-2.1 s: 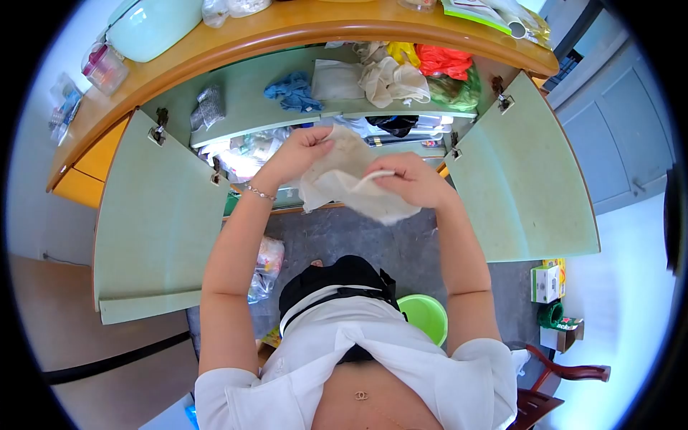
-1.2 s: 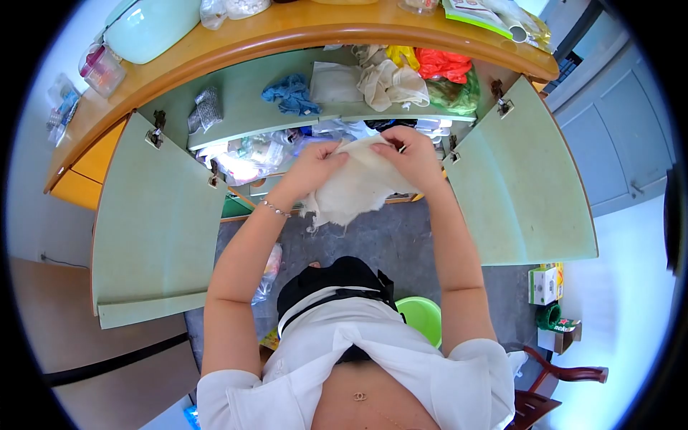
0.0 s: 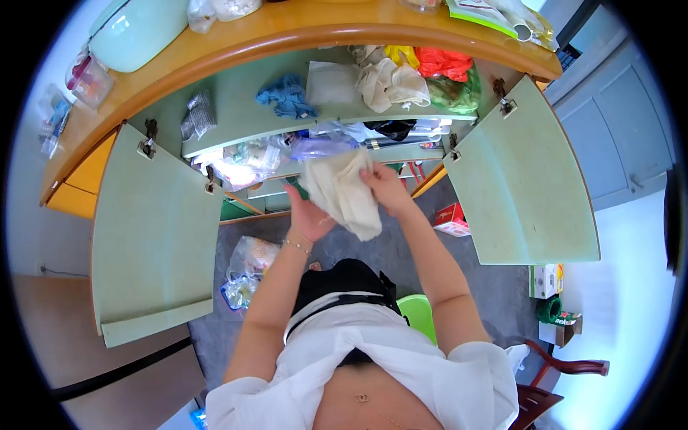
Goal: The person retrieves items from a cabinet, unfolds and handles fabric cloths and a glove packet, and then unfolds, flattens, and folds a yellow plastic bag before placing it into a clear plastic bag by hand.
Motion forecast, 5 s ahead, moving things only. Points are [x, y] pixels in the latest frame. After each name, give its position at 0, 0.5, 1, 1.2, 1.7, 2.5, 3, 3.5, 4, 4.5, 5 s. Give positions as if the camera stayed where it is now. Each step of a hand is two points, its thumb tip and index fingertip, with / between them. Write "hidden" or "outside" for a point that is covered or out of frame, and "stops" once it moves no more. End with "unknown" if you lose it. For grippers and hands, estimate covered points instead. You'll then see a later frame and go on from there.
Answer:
cream cloth with frayed edges: [344, 191] [335, 201] [284, 176] [248, 142] [237, 119] stops
cream fabric cloth: [384, 86] [384, 86] [378, 65] [363, 75] [293, 138] [296, 193] [305, 186] [291, 199] [296, 198] [290, 192] [278, 185]
left hand: [293, 182]/[335, 173] [319, 197]/[326, 191] [267, 169]/[270, 166] [233, 134]/[236, 131] [252, 141]/[241, 124] [224, 195]/[246, 183] [248, 197]/[246, 191] [235, 207]/[231, 201] [232, 227]/[254, 195] [278, 187]/[281, 179] [273, 179]/[271, 173]
right hand: [361, 170]/[356, 170] [376, 127]/[389, 116] [382, 51]/[386, 48] [360, 81]/[359, 72] [299, 146]/[298, 134] [327, 190]/[317, 189] [362, 172]/[357, 168] [352, 193]/[349, 182] [330, 161]/[322, 156] [332, 135]/[302, 147] [294, 191]/[300, 191]

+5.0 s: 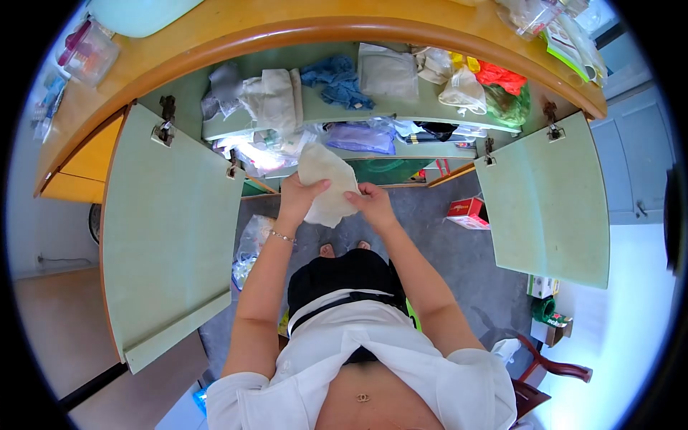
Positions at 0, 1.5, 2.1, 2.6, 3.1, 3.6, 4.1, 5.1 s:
cream fabric cloth: [328, 185] [331, 195] [324, 205] [312, 181] [277, 89] [285, 115] [270, 104] [271, 99]
flat white glove packet: [388, 73] [388, 73] [388, 73] [388, 73] [388, 73] [388, 73] [387, 79] [453, 169]
left hand: [328, 181]/[323, 172] [307, 202]/[298, 182] [315, 180]/[314, 164] [272, 158]/[272, 150] [248, 94]/[249, 79] [298, 100]/[292, 82] [308, 79]/[293, 56] [390, 117]/[423, 145]
right hand: [347, 194]/[352, 192] [354, 193]/[355, 180] [322, 194]/[321, 186] [316, 164]/[313, 162] [277, 94]/[285, 86] [308, 110]/[309, 92] [400, 81]/[419, 82] [482, 188]/[481, 185]

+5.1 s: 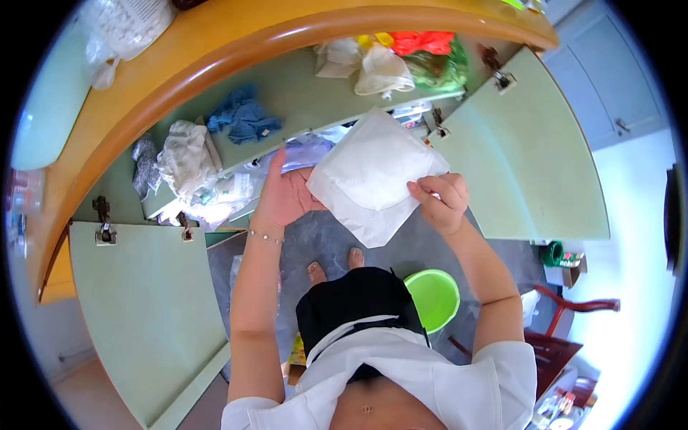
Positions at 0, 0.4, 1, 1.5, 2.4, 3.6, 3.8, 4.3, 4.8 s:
flat white glove packet: [376, 177] [405, 207] [375, 227] [305, 234] [239, 241] [337, 198] [343, 242] [332, 229] [330, 251]
blue rag: [242, 116] [242, 116] [242, 116] [242, 116] [285, 85] [306, 216] [322, 178] [305, 225] [310, 209]
left hand: [284, 147]/[334, 161] [361, 220]/[362, 212] [334, 236]/[339, 227] [280, 233]/[294, 224] [200, 242]/[222, 226] [271, 179]/[325, 180] [292, 196]/[335, 193] [271, 195]/[319, 194] [268, 209]/[322, 204]
right hand: [419, 187]/[414, 187] [445, 231]/[449, 233] [414, 238]/[414, 226] [333, 251]/[337, 245] [290, 84]/[295, 78] [304, 223]/[312, 203] [323, 169]/[335, 153] [301, 242]/[303, 224] [303, 209]/[311, 195]

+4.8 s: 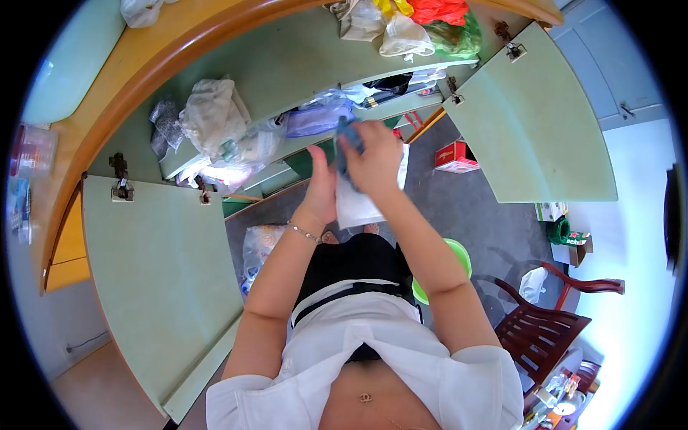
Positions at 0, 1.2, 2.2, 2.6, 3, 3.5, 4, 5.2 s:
flat white glove packet: [369, 188] [344, 159] [330, 142] [334, 141] [321, 134] [330, 128] [328, 142] [368, 181]
blue rag: [348, 148] [364, 161] [425, 157] [393, 176] [353, 186] [384, 150] [412, 142] [393, 151]
left hand: [308, 146]/[358, 146] [306, 149]/[331, 126] [276, 142]/[292, 117] [267, 147]/[315, 125] [316, 161]/[335, 153] [333, 160]/[333, 145] [316, 164]/[331, 153] [347, 175]/[362, 133]
right hand: [343, 146]/[351, 133] [354, 163]/[367, 148] [440, 141]/[425, 129] [387, 150]/[385, 143] [359, 162]/[370, 155] [385, 140]/[397, 125] [413, 117]/[411, 116] [382, 130]/[378, 122]

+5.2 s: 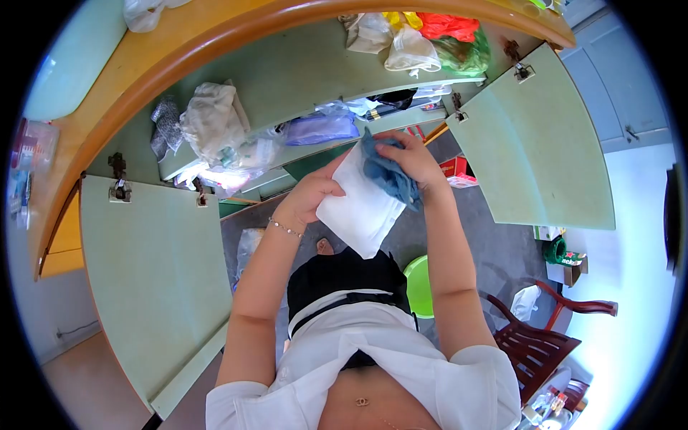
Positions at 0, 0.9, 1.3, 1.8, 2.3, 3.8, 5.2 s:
flat white glove packet: [361, 202] [364, 205] [353, 206] [344, 187] [310, 196] hidden hidden
blue rag: [389, 172] [373, 159] [365, 162] [366, 139] [283, 92] stops
yellow plastic bag: [403, 20] [403, 20] [403, 20] [403, 20] [403, 20] hidden [397, 6]
left hand: [341, 196]/[359, 152] [348, 210]/[357, 169] [340, 213]/[351, 174] [317, 207]/[325, 163] [280, 220]/[275, 182] [322, 143]/[333, 167] [337, 182]/[342, 186]
right hand: [380, 149]/[377, 141] [374, 131]/[379, 127] [365, 137]/[370, 134] [358, 108]/[361, 102] [270, 87]/[272, 60] unknown

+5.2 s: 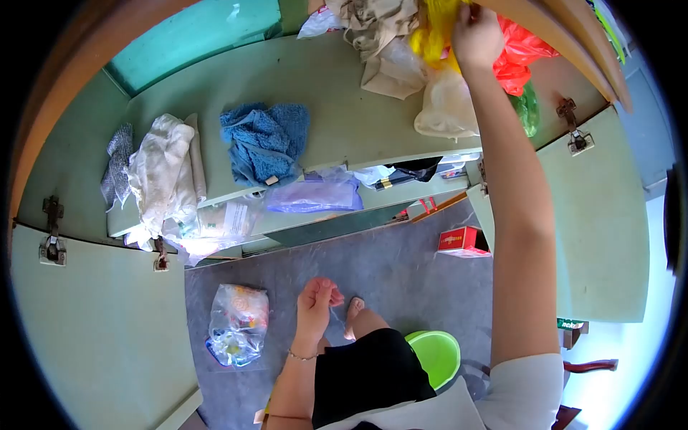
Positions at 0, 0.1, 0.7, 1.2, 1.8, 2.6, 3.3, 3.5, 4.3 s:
yellow plastic bag: [436, 34] [472, 42] [338, 116] [341, 278] [346, 377] [335, 362] [331, 349] [343, 343] [343, 362]
left hand: [328, 283]/[334, 287] [339, 283]/[342, 276] [298, 186]/[302, 158] [283, 340]/[294, 315] [281, 373]/[281, 357] [279, 386]/[272, 368] [222, 362]/[216, 352] [232, 354]/[231, 347] [319, 384]/[320, 369]
right hand: [460, 7]/[471, 9] [473, 53]/[482, 47] [466, 141]/[456, 121] [535, 206]/[525, 173] [459, 315]/[445, 316] [409, 347]/[404, 340] [444, 356]/[446, 351] [455, 348]/[455, 344] [384, 409]/[383, 393]

